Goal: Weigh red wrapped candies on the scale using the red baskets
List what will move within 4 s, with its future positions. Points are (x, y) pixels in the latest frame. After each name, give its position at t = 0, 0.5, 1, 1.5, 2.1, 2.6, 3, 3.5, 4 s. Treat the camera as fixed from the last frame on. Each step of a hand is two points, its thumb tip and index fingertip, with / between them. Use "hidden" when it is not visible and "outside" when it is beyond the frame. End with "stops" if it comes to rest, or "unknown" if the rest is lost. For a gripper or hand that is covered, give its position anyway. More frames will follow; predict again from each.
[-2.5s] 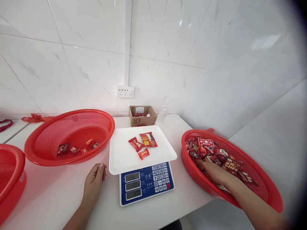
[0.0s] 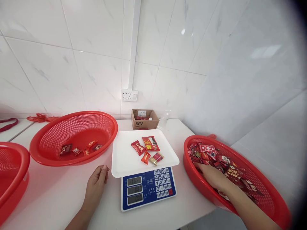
left hand: (107, 165)/(107, 176) (107, 165)/(107, 176) (108, 166)/(108, 176) (109, 165)/(109, 176) (106, 165)/(107, 174) (121, 163)/(121, 166) (160, 169)/(163, 158) (155, 152)/(159, 151) (158, 149)/(155, 140)

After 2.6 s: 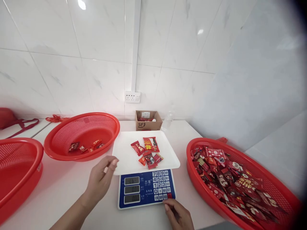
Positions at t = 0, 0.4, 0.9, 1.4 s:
left hand: (116, 161)/(118, 165) (157, 170)/(161, 160) (153, 154)/(157, 153) (157, 151)/(155, 141)

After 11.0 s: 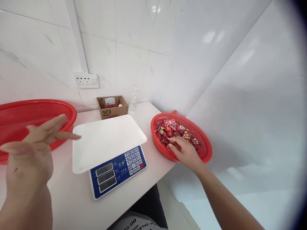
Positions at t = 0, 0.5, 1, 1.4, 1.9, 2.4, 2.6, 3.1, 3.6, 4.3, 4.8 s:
small red and black candy: hidden hidden hidden (122, 132) (95, 142) (95, 142) (95, 142) (95, 142) (95, 142) (89, 139) (85, 137)
red packet with white dots: hidden hidden hidden hidden hidden hidden hidden hidden (115, 141) (71, 165) (76, 159)
large red packet with white edges: hidden hidden hidden hidden hidden hidden hidden hidden (135, 124) (120, 132) (122, 127)

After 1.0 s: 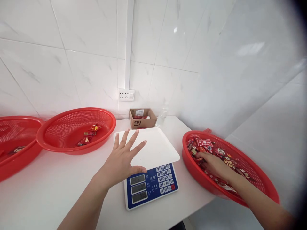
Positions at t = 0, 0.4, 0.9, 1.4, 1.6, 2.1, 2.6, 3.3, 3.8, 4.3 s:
small red and black candy: hidden (166, 145) (140, 150) (140, 150) (140, 150) (140, 150) (140, 150) (135, 146) (132, 143) (134, 143)
red packet with white dots: hidden hidden hidden hidden hidden hidden (170, 154) (141, 168) (140, 163) (140, 164)
large red packet with white edges: hidden hidden hidden hidden hidden hidden (170, 138) (154, 144) (156, 139) (154, 142)
left hand: (146, 170)/(147, 142) (145, 170)/(146, 141) (131, 144)/(128, 143) (136, 146)/(133, 144) (137, 147)/(134, 145) (139, 148)/(137, 146) (142, 158)/(143, 147) (142, 164)/(146, 152) (139, 157)/(139, 145) (140, 158)/(140, 145)
right hand: (204, 157)/(198, 156) (176, 145)/(173, 137) (198, 146)/(200, 136) (198, 171)/(192, 152) (200, 173)/(192, 158) (206, 149)/(205, 148) (166, 137)/(165, 133) (154, 138)/(151, 130) (159, 138)/(154, 131) (156, 139)/(153, 132)

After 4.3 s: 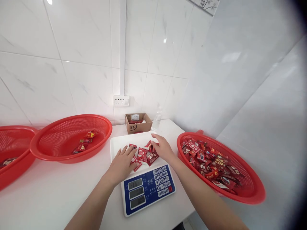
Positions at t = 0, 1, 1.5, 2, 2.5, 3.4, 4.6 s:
large red packet with white edges: (150, 146) (155, 143) (159, 148) (139, 152) (118, 144) (119, 144) (141, 156)
left hand: (137, 162)/(137, 149) (133, 162)/(134, 149) (134, 160)/(136, 152) (143, 156)/(141, 145) (124, 142)/(120, 139) (126, 143)/(123, 139) (146, 163)/(146, 151)
right hand: (152, 142)/(149, 136) (155, 145)/(153, 137) (157, 148)/(155, 142) (151, 156)/(147, 146) (149, 162)/(144, 154) (148, 146)/(146, 144) (147, 157)/(143, 160)

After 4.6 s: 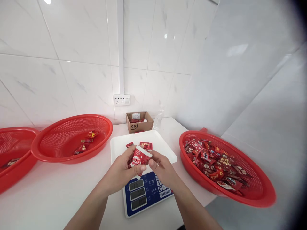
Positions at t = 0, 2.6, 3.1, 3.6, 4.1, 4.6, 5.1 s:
large red packet with white edges: (141, 157) hidden hidden (189, 192) (188, 192) (189, 192) (190, 196)
left hand: (146, 165)/(146, 152) (123, 176)/(126, 174) (112, 182)/(116, 175) (119, 204)/(119, 207) (113, 207)/(115, 212) (110, 204)/(113, 194) (114, 193)/(115, 179)

